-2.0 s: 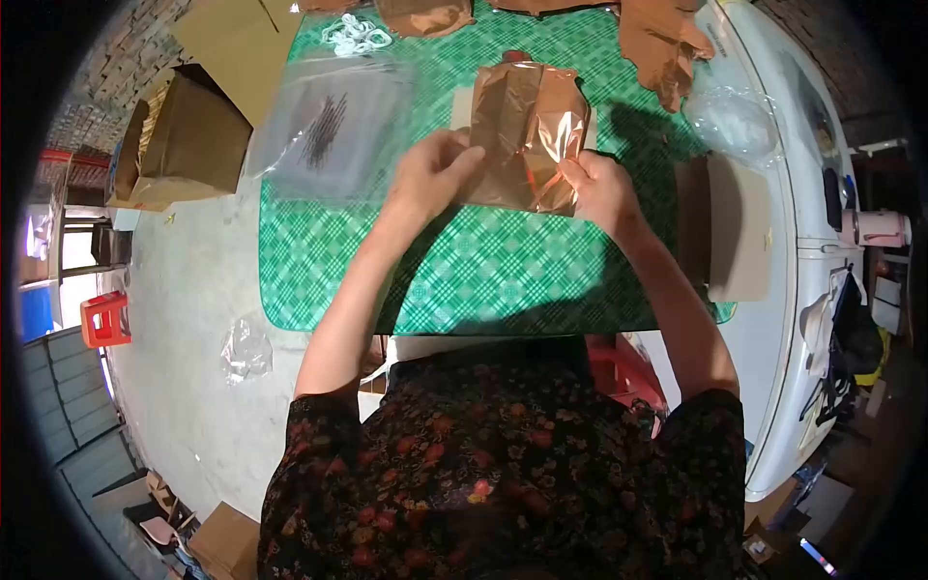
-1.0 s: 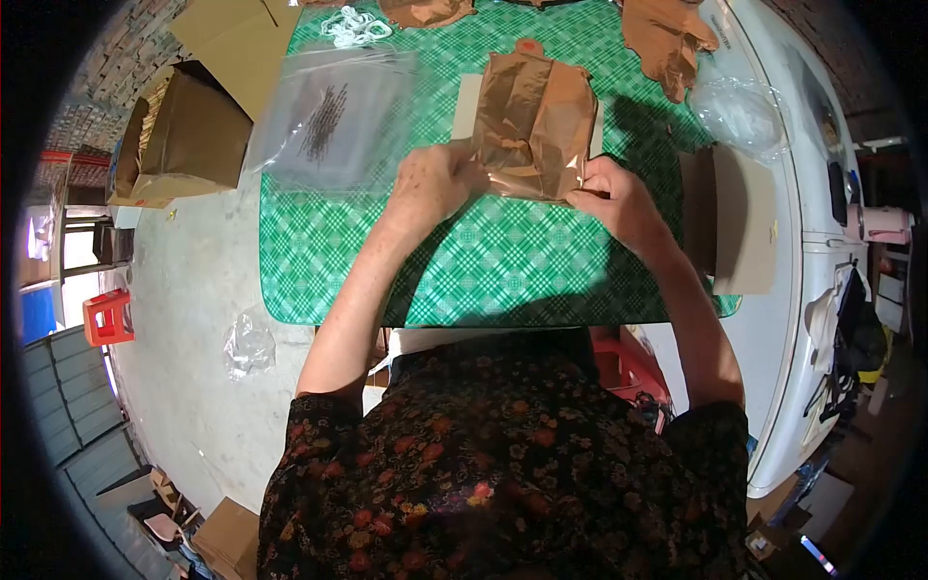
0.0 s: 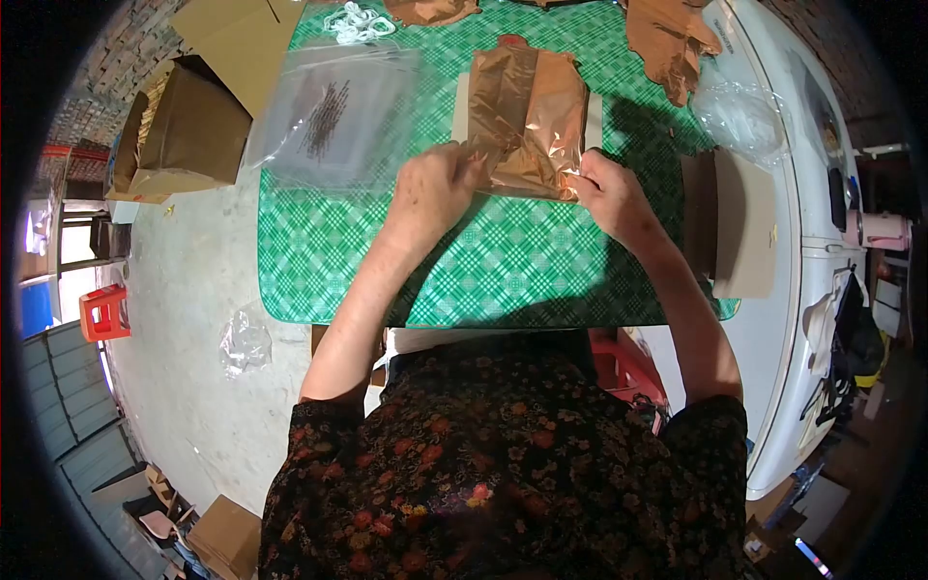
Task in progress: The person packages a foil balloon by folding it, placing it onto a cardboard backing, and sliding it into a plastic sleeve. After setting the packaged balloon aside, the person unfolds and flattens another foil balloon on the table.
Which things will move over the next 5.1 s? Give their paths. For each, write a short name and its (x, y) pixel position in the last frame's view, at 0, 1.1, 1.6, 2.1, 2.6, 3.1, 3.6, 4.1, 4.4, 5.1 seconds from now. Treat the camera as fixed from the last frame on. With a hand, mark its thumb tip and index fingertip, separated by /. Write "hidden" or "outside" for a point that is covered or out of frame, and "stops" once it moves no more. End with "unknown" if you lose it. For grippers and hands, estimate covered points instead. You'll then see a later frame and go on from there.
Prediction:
rose-gold foil balloon: (526, 123) (526, 131) (528, 130) (528, 129) (529, 130) (529, 132) (527, 133) (520, 171) (512, 212) (507, 212)
cardboard backing card: (526, 135) (526, 135) (528, 139) (532, 141) (534, 140) (534, 142) (531, 146) (525, 186) (518, 232) (513, 232)
left hand: (477, 164)/(467, 158) (477, 177)/(468, 176) (474, 162)/(462, 161) (479, 161)/(472, 139) (530, 194)/(531, 137) (532, 197)/(533, 144) (528, 203)/(535, 152) (521, 250)/(526, 197) (510, 294)/(517, 240) (511, 298)/(517, 242)
right hand: (569, 177)/(588, 181) (572, 190)/(584, 188) (574, 194)/(584, 189) (575, 192)/(582, 190) (583, 181)/(603, 160) (579, 208)/(597, 170) (582, 211)/(595, 175) (578, 256)/(586, 219) (575, 295)/(580, 267) (565, 199)/(574, 182)

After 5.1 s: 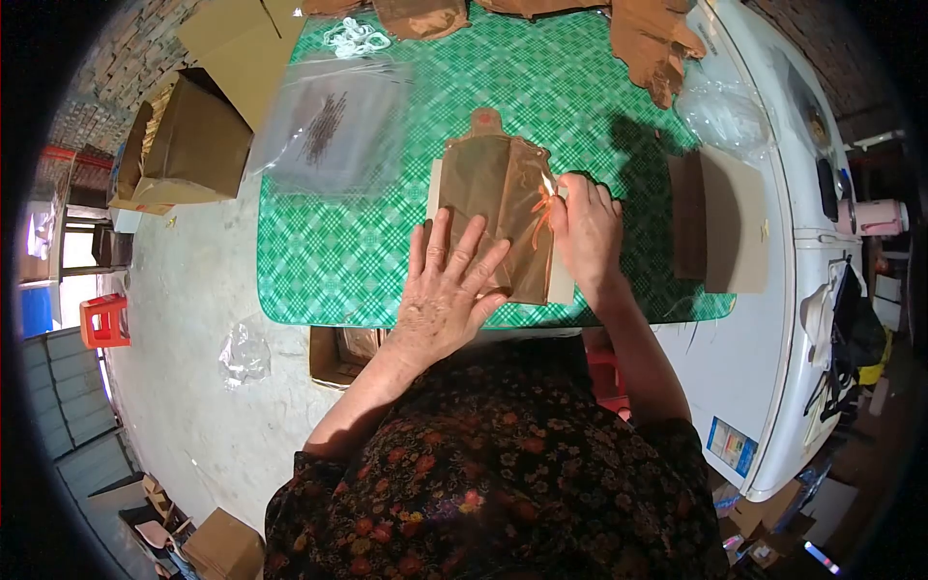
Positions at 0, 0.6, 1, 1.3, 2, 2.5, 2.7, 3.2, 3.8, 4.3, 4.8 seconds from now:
rose-gold foil balloon: (496, 213) (482, 206) (487, 207) (490, 212) (499, 213) (499, 216) (494, 215) (481, 208) (493, 265) stops
cardboard backing card: (502, 232) (497, 228) (498, 227) (500, 231) (500, 231) (502, 234) (496, 233) (485, 232) (504, 262) (507, 262) (511, 256)
left hand: (501, 298)/(506, 241) (527, 292)/(517, 235) (523, 289)/(520, 240) (521, 286)/(517, 227) (522, 285)/(515, 227) (489, 270)/(446, 199) (452, 233)/(399, 174) (467, 190)/(474, 184) (459, 308)/(476, 292) (483, 205)/(494, 163) (502, 222)/(516, 179)
right hand: (553, 200)/(561, 184) (510, 217)/(503, 186) (474, 204)/(455, 162) (479, 166)/(493, 125) (493, 145)/(508, 143) (503, 140)/(511, 142) (507, 135)/(514, 135) (488, 139)/(502, 123) (525, 333)/(510, 314) (513, 333)/(509, 325) (532, 353)/(530, 311)

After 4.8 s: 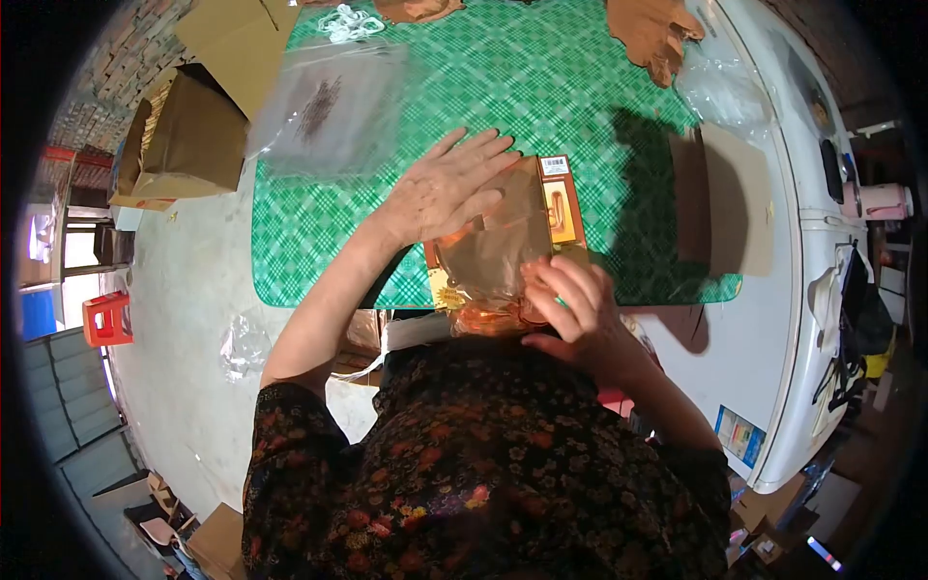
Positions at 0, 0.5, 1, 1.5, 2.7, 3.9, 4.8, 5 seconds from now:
rose-gold foil balloon: (493, 244) (496, 252) (499, 263) (504, 273) (483, 240) (491, 241) (493, 230) (499, 229)
cardboard backing card: (508, 232) (506, 233) (507, 241) (500, 247) (503, 213) stops
left hand: (498, 197)/(512, 154) (497, 200)/(516, 158) (506, 226)/(531, 179) (511, 272)/(546, 237) (529, 206)/(566, 166) (512, 224)/(533, 186) (483, 200)/(458, 139) (495, 204)/(490, 150)
right hand: (531, 334)/(528, 288) (535, 327)/(567, 251) (527, 330)/(567, 252) (523, 330)/(566, 250) (509, 331)/(504, 259) (513, 188)/(501, 132) (503, 202)/(496, 144) (510, 195)/(505, 139)

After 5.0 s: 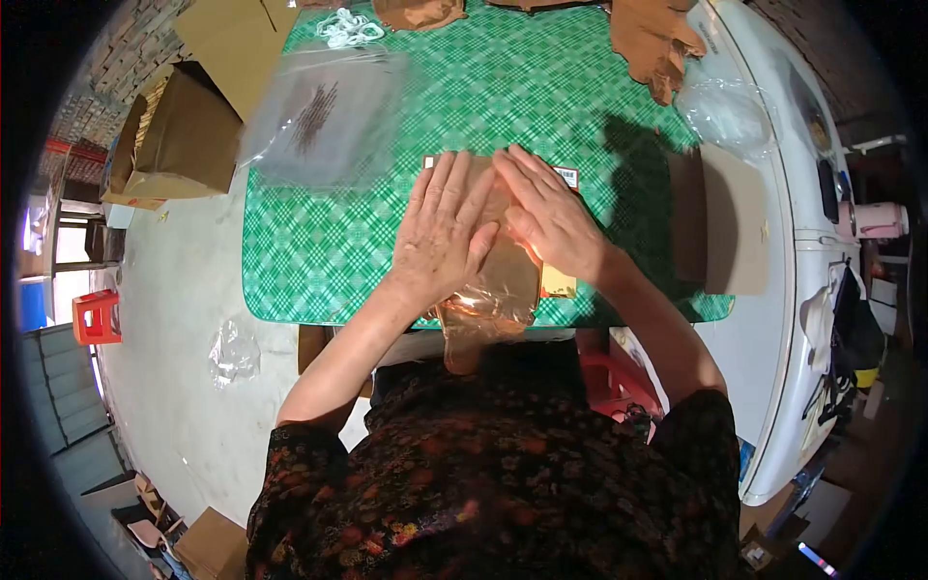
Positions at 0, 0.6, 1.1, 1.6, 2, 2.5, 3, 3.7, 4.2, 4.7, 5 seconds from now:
rose-gold foil balloon: (496, 249) (498, 256) (503, 262) (503, 265) (498, 282) (492, 271) (481, 284) (487, 288) (489, 293) stops
cardboard backing card: (502, 228) (506, 236) (558, 271) (663, 264) (567, 174) (535, 144) (504, 169) (499, 180) (505, 183) (508, 181) (501, 185)
left hand: (492, 224)/(490, 168) (491, 225)/(490, 172) (498, 237)/(502, 181) (499, 235)/(502, 180) (496, 236)/(492, 179) (458, 216)/(464, 180) (417, 222)/(425, 191) (437, 244)/(455, 219) (444, 253)/(463, 231) stops
right hand: (508, 214)/(505, 157) (552, 330)/(557, 271) (562, 335)/(560, 334) (783, 327)/(790, 310) (658, 135)/(653, 136) (623, 113)/(622, 119) (588, 114)/(592, 122) (592, 210)/(593, 194) (566, 339)/(566, 316) (609, 312)/(629, 267) (553, 338)/(570, 293)

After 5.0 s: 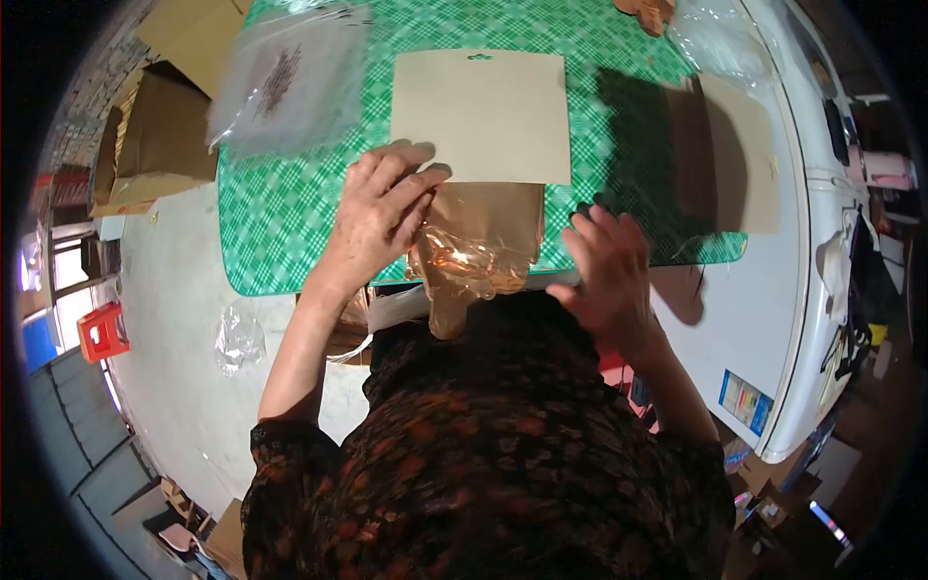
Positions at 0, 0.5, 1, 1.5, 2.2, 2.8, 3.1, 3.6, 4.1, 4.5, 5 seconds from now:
rose-gold foil balloon: (477, 239) (464, 252) (462, 261) (466, 254) (478, 179) (471, 260) (474, 258) (477, 203) (481, 165) stops
cardboard backing card: (480, 117) (472, 129) (473, 137) (474, 139) (477, 135) (482, 142) (482, 143) (480, 138) stops
left hand: (424, 196)/(443, 171) (426, 201)/(446, 176) (422, 203)/(434, 194) (424, 215)/(434, 198) (441, 212)/(437, 190) (422, 232)/(439, 205) (428, 237)/(437, 210) (419, 217)/(421, 206) (441, 178)/(425, 170) (479, 217)/(473, 170) (516, 248)/(513, 166)
right hand: (554, 283)/(568, 231) (517, 268)/(501, 230) (518, 264)/(506, 240) (528, 252)/(517, 235) (522, 201)/(539, 196) (552, 252)/(534, 214) (544, 244)/(538, 223) (541, 227)/(543, 211) (540, 204)/(544, 209) (531, 208)/(542, 206) (529, 205)/(543, 205)

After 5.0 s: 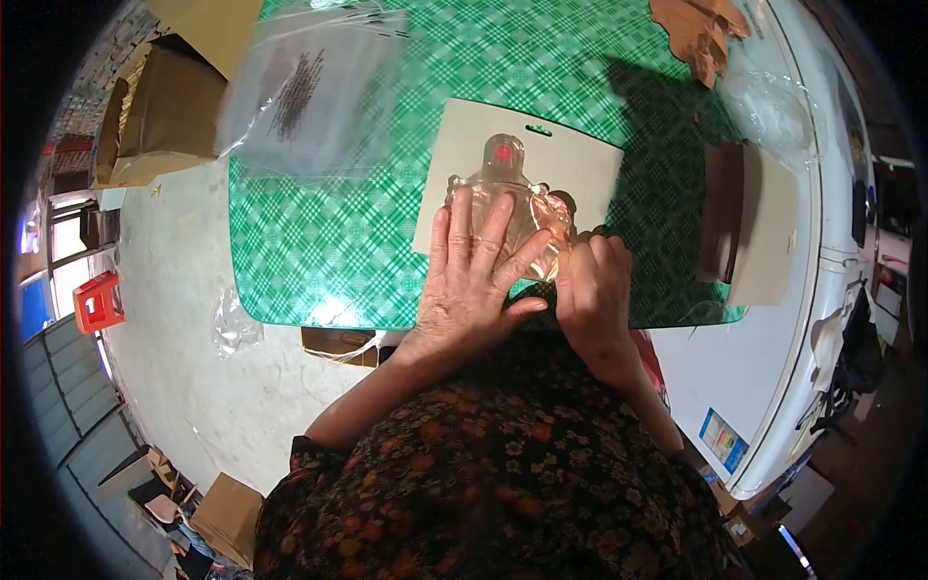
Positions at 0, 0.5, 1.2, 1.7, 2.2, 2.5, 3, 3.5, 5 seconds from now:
left hand: (538, 307)/(548, 231) (540, 300)/(548, 235) (545, 298)/(536, 241) (543, 298)/(538, 237) (542, 299)/(536, 242) (543, 302)/(535, 240) (542, 302)/(533, 244) (540, 301)/(535, 234) (540, 302)/(527, 246)
right hand: (557, 267)/(571, 270) (566, 261)/(570, 239) (523, 207)/(540, 196) (520, 210)/(540, 188) (515, 209)/(534, 197) (518, 204)/(527, 186) (517, 211)/(515, 176) (512, 205)/(507, 155) (511, 195)/(513, 192)

